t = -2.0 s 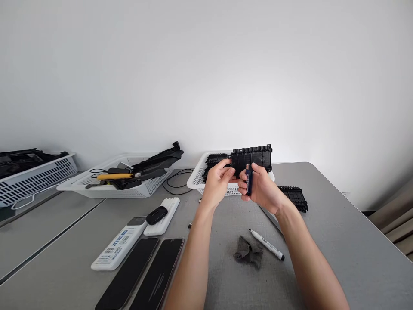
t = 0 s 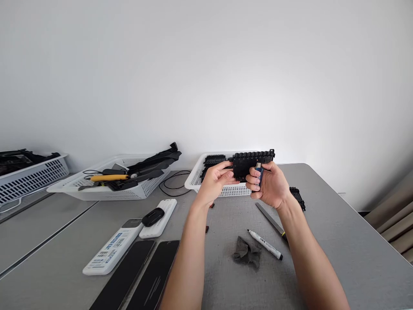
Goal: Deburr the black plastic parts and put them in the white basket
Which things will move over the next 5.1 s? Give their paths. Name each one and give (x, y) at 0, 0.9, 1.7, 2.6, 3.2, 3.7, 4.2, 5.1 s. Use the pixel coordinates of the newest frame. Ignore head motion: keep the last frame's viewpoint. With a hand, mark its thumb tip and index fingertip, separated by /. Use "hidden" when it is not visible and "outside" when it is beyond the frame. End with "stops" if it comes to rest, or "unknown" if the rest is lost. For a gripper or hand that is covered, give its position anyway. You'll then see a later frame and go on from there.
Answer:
black plastic tray part: (252, 164) (256, 162) (243, 153) (249, 170) (246, 162) (253, 164) (250, 163) (250, 162)
blue lighter: (259, 176) (255, 177) (275, 163) (273, 163) (252, 178) stops
left hand: (239, 172)/(238, 165) (242, 172)/(243, 164) (234, 165)/(229, 156) (240, 170)/(237, 162) (240, 172)/(240, 166) (244, 175)/(245, 172) stops
right hand: (261, 166)/(261, 175) (257, 168)/(257, 177) (257, 162)/(266, 166) (261, 162)/(267, 165) (250, 166)/(249, 177) (252, 170)/(252, 180) (257, 168)/(255, 176) (253, 165)/(251, 177)

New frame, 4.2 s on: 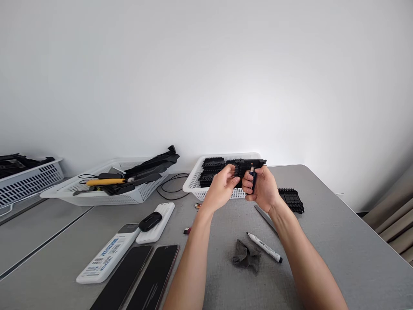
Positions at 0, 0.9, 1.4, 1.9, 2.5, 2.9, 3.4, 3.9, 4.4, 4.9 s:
black plastic tray part: (248, 166) (247, 165) (228, 159) (243, 163) (242, 162) (251, 164) (254, 166) (249, 165) (245, 167) (252, 164)
blue lighter: (254, 181) (251, 180) (263, 169) (276, 166) (263, 176) (242, 187) (243, 188) (251, 180) (265, 174) (248, 183)
left hand: (241, 177)/(242, 173) (242, 177)/(242, 174) (226, 167)/(221, 161) (232, 166)/(232, 165) (232, 169)/(227, 165) (237, 172)/(234, 166) (238, 173)/(236, 167) (235, 171)/(232, 167) (232, 170)/(227, 165) (237, 172)/(235, 167)
right hand: (254, 171)/(252, 179) (250, 168)/(249, 180) (247, 167)/(253, 166) (261, 164)/(262, 166) (262, 161)/(255, 172) (241, 175)/(242, 187) (243, 178)/(243, 187) (252, 172)/(252, 181) (266, 166)/(266, 175) (249, 174)/(249, 183)

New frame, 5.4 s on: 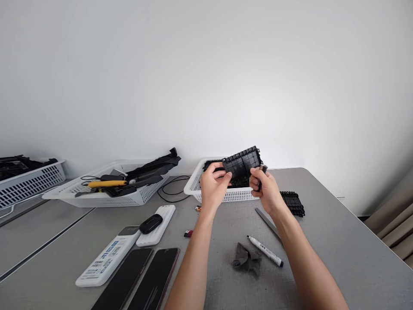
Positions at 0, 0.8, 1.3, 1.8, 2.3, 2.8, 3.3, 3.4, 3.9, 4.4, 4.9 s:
black plastic tray part: (243, 164) (248, 171) (243, 167) (251, 168) (252, 167) (253, 167) (233, 161) (235, 164) (248, 162) (242, 158) (252, 159)
blue lighter: (261, 177) (275, 168) (261, 176) (253, 186) (257, 183) (255, 184) (266, 179) (263, 181) (282, 167) (273, 168) (248, 187)
left hand: (233, 173)/(227, 167) (239, 170)/(237, 164) (238, 173)/(236, 169) (243, 177)/(243, 173) (243, 178)/(244, 175) (243, 178)/(245, 175) (229, 166)/(228, 160) (231, 167)/(230, 161) (229, 164)/(236, 163) (236, 169)/(230, 162) (239, 173)/(237, 163)
right hand: (251, 168)/(259, 177) (258, 167)/(269, 171) (258, 167)/(256, 178) (251, 174)/(251, 185) (257, 172)/(256, 181) (255, 171)/(253, 182) (263, 161)/(265, 174) (260, 162)/(262, 173) (265, 163)/(274, 172) (262, 164)/(267, 170) (245, 173)/(245, 186)

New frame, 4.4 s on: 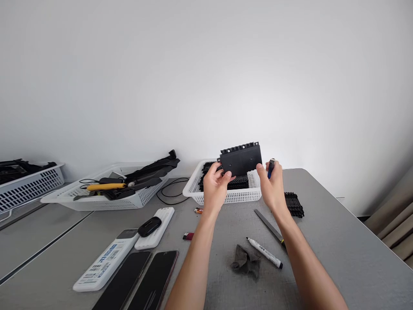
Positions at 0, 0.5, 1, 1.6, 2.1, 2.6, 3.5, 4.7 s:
black plastic tray part: (240, 159) (250, 160) (254, 163) (250, 161) (246, 160) (241, 159) (241, 168) (243, 182)
blue lighter: (271, 169) (246, 188) (247, 189) (249, 186) (258, 182) (255, 180) (247, 229) (251, 232)
left hand: (234, 170)/(228, 163) (237, 174)/(235, 164) (239, 175)/(238, 166) (238, 173)/(234, 163) (235, 170)/(230, 161) (232, 169)/(226, 161) (231, 176)/(224, 178) (238, 180)/(230, 169)
right hand: (260, 165)/(264, 171) (243, 175)/(244, 187) (246, 178)/(247, 188) (250, 173)/(249, 186) (258, 172)/(259, 182) (255, 168)/(250, 178) (247, 232)/(247, 227) (277, 219)/(274, 216)

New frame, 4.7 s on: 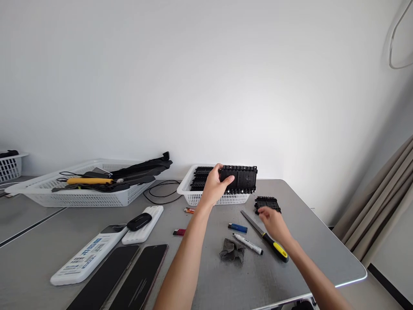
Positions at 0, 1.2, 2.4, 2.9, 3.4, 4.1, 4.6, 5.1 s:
black plastic tray part: (237, 179) (231, 172) (232, 176) stops
metal file with yellow-black handle: (265, 235) (259, 167) (249, 178) (251, 177) (252, 178) (244, 180) (242, 181) (248, 180)
left hand: (234, 177)/(227, 169) (227, 171)/(220, 167) (228, 174)/(223, 169) stops
right hand: (261, 213)/(258, 212) (262, 163)/(263, 177) (243, 172)/(257, 183) (245, 171)/(258, 183) (246, 171)/(260, 183) (240, 172)/(254, 184) (238, 173)/(251, 184) (243, 172)/(256, 184)

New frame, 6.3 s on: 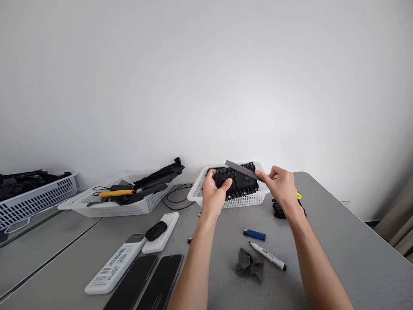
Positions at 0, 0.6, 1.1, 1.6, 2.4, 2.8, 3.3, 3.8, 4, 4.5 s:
black plastic tray part: (236, 180) (236, 180) (235, 180) (239, 183) (239, 184) (241, 183) (236, 176) (245, 188) (243, 184) (241, 181)
metal file with yellow-black handle: (263, 178) (263, 179) (260, 180) (272, 172) (271, 175) (271, 175) (269, 177) (272, 173) (267, 173) (247, 182)
left hand: (232, 178)/(224, 173) (231, 178)/(223, 173) (231, 178)/(222, 173) (235, 181)/(228, 174) (238, 177)/(230, 169) (227, 169)/(231, 166) (223, 170)/(221, 164) (245, 182)/(243, 176) (241, 181)/(236, 173) (242, 180)/(236, 171)
right hand: (256, 171)/(273, 184) (256, 171)/(274, 184) (254, 172)/(272, 184) (258, 169)/(268, 169) (256, 174)/(262, 183) (257, 172)/(265, 182) (252, 177)/(259, 180) (259, 169)/(258, 174) (264, 165)/(263, 184) (245, 178)/(257, 198)

